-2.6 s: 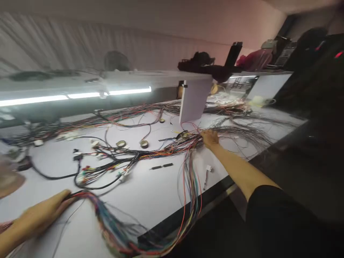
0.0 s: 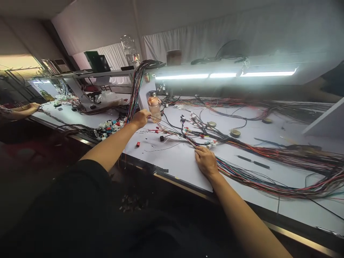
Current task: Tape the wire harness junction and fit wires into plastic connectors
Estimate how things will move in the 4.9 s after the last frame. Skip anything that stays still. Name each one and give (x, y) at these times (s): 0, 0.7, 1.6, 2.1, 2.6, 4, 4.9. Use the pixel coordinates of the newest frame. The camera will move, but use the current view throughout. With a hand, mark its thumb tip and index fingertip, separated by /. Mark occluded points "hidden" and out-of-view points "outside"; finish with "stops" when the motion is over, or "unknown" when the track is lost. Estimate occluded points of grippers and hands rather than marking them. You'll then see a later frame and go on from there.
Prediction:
multicolored wire bundle: (225, 168) (223, 167) (227, 168) (227, 165) (240, 171) (220, 167) (211, 165)
right hand: (197, 152)/(194, 151) (197, 152)/(195, 150) (197, 151)/(194, 149) (197, 149)/(196, 144) (208, 152)/(205, 151) (260, 135)/(262, 130) (195, 147)/(201, 149)

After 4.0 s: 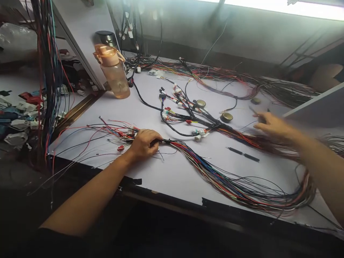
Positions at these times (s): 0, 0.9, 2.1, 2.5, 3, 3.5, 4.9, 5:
multicolored wire bundle: (212, 174) (201, 174) (199, 173) (197, 172) (197, 176) (201, 175) (205, 177) (204, 174)
strip of black tape: (167, 142) (166, 146) (163, 144) (162, 143) (164, 147) (164, 139) (165, 134) (168, 132)
left hand: (157, 142)/(162, 140) (163, 147)/(161, 148) (159, 142)/(162, 142) (160, 141)/(162, 142) (161, 142)/(161, 145) (157, 137)/(161, 135) (161, 141)/(162, 140) (161, 140)/(162, 139)
right hand: (252, 123)/(254, 116) (179, 143)/(186, 146) (184, 135)/(183, 137) (166, 142)/(167, 144) (164, 148)/(168, 152) (176, 140)/(171, 137) (167, 127)/(171, 130) (172, 122)/(175, 126)

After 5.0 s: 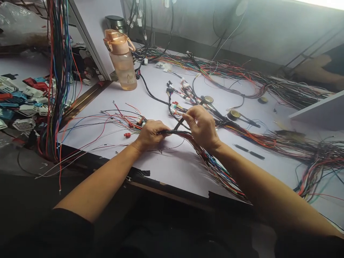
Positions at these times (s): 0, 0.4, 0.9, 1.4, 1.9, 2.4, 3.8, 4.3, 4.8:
multicolored wire bundle: (214, 167) (210, 167) (211, 165) (210, 161) (208, 154) (210, 175) (210, 169) (205, 164) (205, 164)
strip of black tape: (179, 124) (175, 137) (178, 129) (182, 116) (164, 125) (163, 141) (195, 105) (162, 153) (107, 225)
left hand: (170, 133)/(171, 132) (168, 128)/(170, 125) (165, 125)/(167, 120) (163, 123)/(165, 117) (164, 124)/(166, 119) (165, 127)/(169, 124) (172, 138)/(175, 124) (150, 137)/(157, 138) (91, 226)/(95, 219)
right hand: (184, 114)/(186, 119) (176, 141)/(176, 142) (182, 137)/(178, 141) (193, 123)/(189, 125) (167, 144)/(165, 131) (167, 141)/(163, 149) (199, 91)/(195, 87) (172, 159)/(167, 152) (121, 228)/(121, 233)

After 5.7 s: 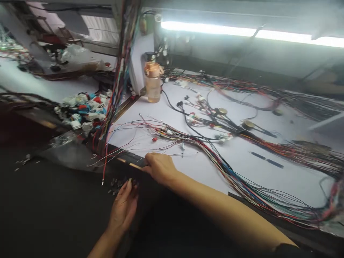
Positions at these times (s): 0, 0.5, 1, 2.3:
right hand: (142, 168)/(146, 163) (153, 163)/(153, 161) (281, 177)/(269, 169) (300, 224)/(296, 198)

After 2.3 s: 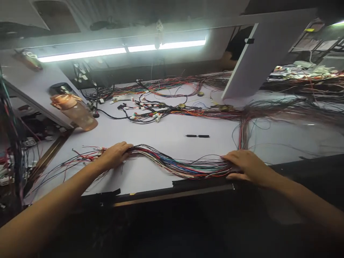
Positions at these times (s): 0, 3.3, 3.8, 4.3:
multicolored wire bundle: (169, 163) (176, 135) stops
black cable with split wire ends: hidden (176, 171) (163, 155) (166, 174)
left hand: (130, 153)/(134, 147) (137, 173)/(145, 168) (111, 150)/(116, 151) (87, 175)/(89, 167)

